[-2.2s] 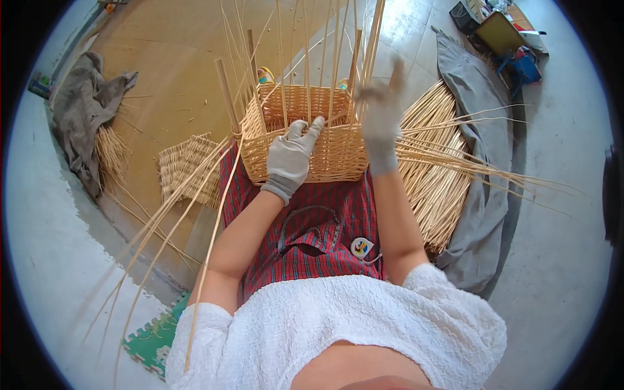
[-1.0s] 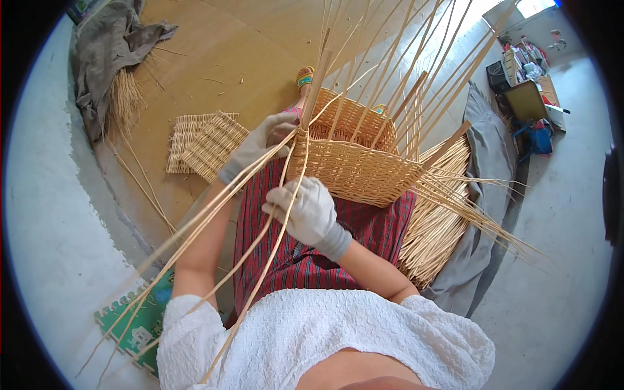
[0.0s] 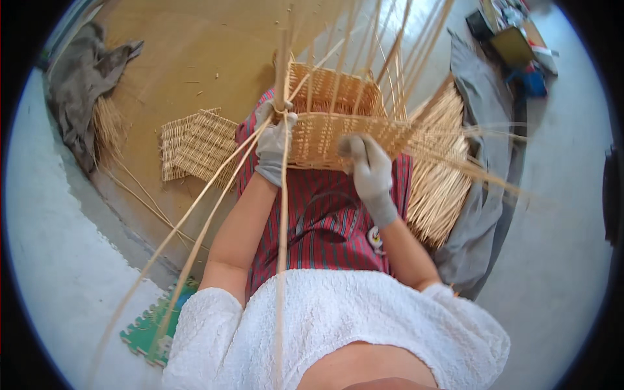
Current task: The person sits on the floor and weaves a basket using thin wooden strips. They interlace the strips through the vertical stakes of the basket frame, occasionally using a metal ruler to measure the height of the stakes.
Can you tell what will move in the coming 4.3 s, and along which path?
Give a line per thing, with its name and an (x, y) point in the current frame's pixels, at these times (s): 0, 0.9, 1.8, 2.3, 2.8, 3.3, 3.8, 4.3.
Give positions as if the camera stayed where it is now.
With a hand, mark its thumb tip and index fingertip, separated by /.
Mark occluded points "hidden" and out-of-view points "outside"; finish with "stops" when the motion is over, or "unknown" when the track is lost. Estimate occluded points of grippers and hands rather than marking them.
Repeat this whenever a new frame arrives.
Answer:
left hand: (293, 113)/(285, 105) (324, 113)/(317, 101) (356, 131)/(372, 106) (307, 149)/(300, 125) (274, 143)/(260, 116) (277, 135)/(256, 121) (293, 132)/(285, 111) (308, 109)/(303, 98)
right hand: (354, 134)/(357, 119) (366, 125)/(373, 111) (419, 100)/(430, 78) (294, 79)/(320, 60) (282, 60)/(279, 65) (309, 72)/(287, 80) (356, 104)/(349, 104) (371, 91)/(383, 71)

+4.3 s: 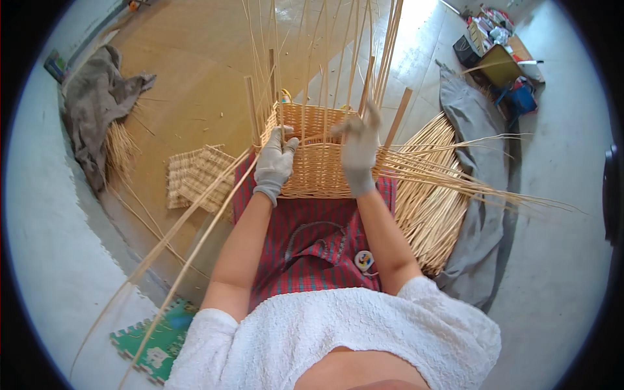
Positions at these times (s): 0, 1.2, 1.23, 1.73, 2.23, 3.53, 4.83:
left hand: (291, 143)/(287, 134) (355, 164)/(367, 138) (361, 165)/(370, 139) (344, 115)/(350, 103) (283, 168)/(282, 164) (272, 151)/(267, 143) (306, 144)/(302, 128)
right hand: (342, 121)/(351, 102) (425, 145)/(434, 129) (418, 153)/(425, 135) (371, 144)/(384, 143) (381, 142)/(395, 133) (285, 103)/(281, 81) (351, 161)/(362, 148)

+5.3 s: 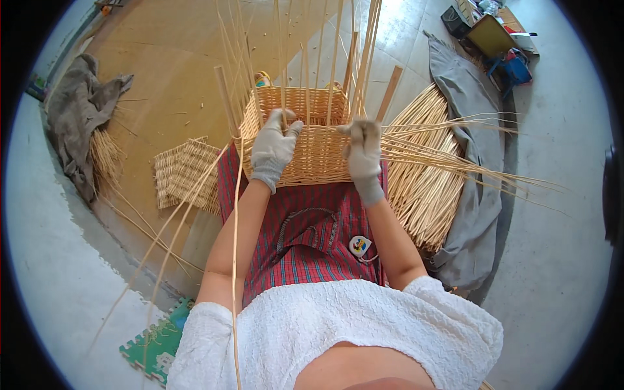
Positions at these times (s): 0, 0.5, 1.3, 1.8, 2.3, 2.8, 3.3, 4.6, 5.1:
left hand: (298, 125)/(289, 115) (324, 145)/(338, 121) (253, 144)/(241, 135) (275, 122)/(267, 109) (308, 145)/(321, 114) (341, 144)/(362, 118) (237, 143)/(233, 143) (259, 146)/(250, 134) (298, 117)/(290, 110)
right hand: (354, 125)/(356, 111) (399, 136)/(398, 119) (338, 113)/(342, 108) (294, 66)/(299, 36) (345, 79)/(341, 67) (402, 76)/(429, 56) (301, 153)/(297, 140) (337, 130)/(335, 125) (356, 115)/(366, 96)

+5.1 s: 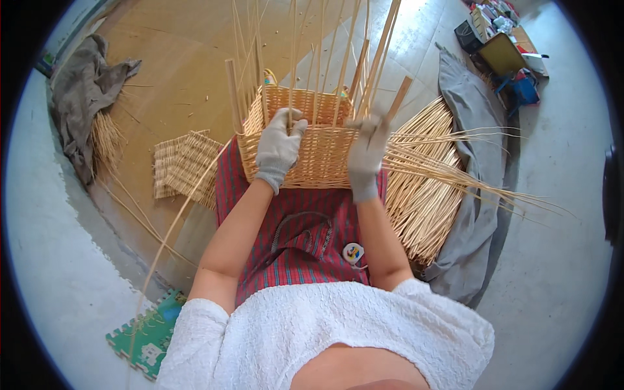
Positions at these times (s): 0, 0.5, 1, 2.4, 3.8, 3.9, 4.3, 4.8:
left hand: (302, 121)/(295, 113) (336, 154)/(347, 125) (239, 127)/(229, 115) (253, 146)/(235, 127) (264, 128)/(254, 109) (272, 123)/(264, 106) (278, 119)/(270, 102) (311, 148)/(322, 119)
right hand: (361, 124)/(373, 106) (401, 147)/(406, 124) (244, 82)/(277, 66) (262, 85)/(261, 68) (333, 121)/(322, 121) (326, 119)/(321, 115) (340, 111)/(351, 89) (376, 120)/(371, 104)

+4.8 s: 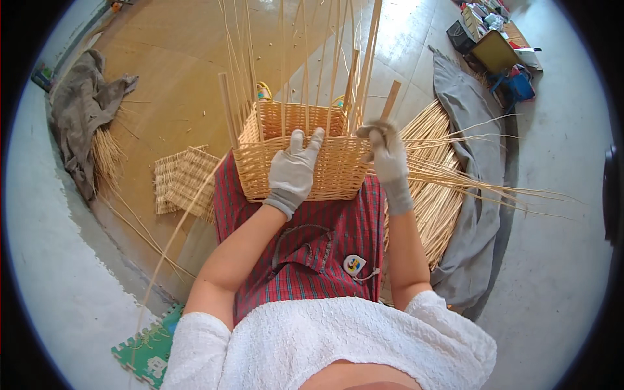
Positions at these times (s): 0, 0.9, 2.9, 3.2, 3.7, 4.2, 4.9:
woven wicker basket: (300, 153) (301, 151) (298, 153) (307, 155) (300, 158) (306, 151) (308, 163)
left hand: (308, 160)/(317, 130) (353, 166)/(361, 135) (291, 160)/(293, 130) (304, 153)/(313, 125) (325, 158)/(334, 127) (309, 121)/(297, 84) (313, 136)/(303, 113)
right hand: (370, 129)/(365, 113) (394, 78)/(408, 59) (319, 111)/(322, 88) (367, 140)/(375, 121) (394, 171)/(397, 152) (329, 108)/(331, 86) (324, 124)/(329, 112)

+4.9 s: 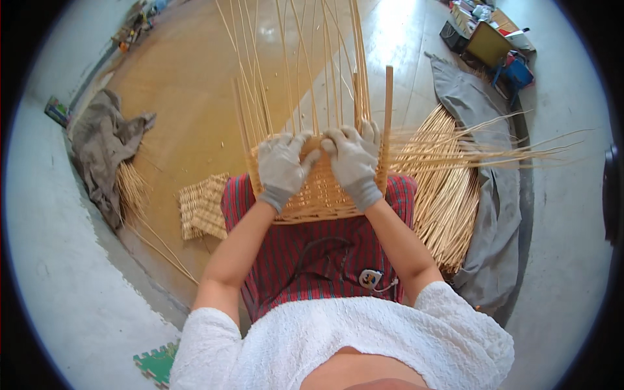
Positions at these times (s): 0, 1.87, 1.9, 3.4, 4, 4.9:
woven wicker basket: (317, 180) (317, 171) (317, 171) (317, 171) (317, 171) (295, 156)
small tape measure: (370, 279) (359, 232) (359, 230) (428, 102) (427, 101) (408, 224)
left hand: (316, 154)/(306, 135) (340, 228)/(341, 226) (340, 226)/(342, 226) (231, 105)/(233, 98) (225, 104)/(223, 95) (328, 121)/(315, 93)
right hand: (325, 142)/(328, 131) (333, 248)/(345, 222) (333, 248)/(345, 220) (414, 99)/(427, 100) (415, 101)/(424, 102) (418, 217)/(409, 213)

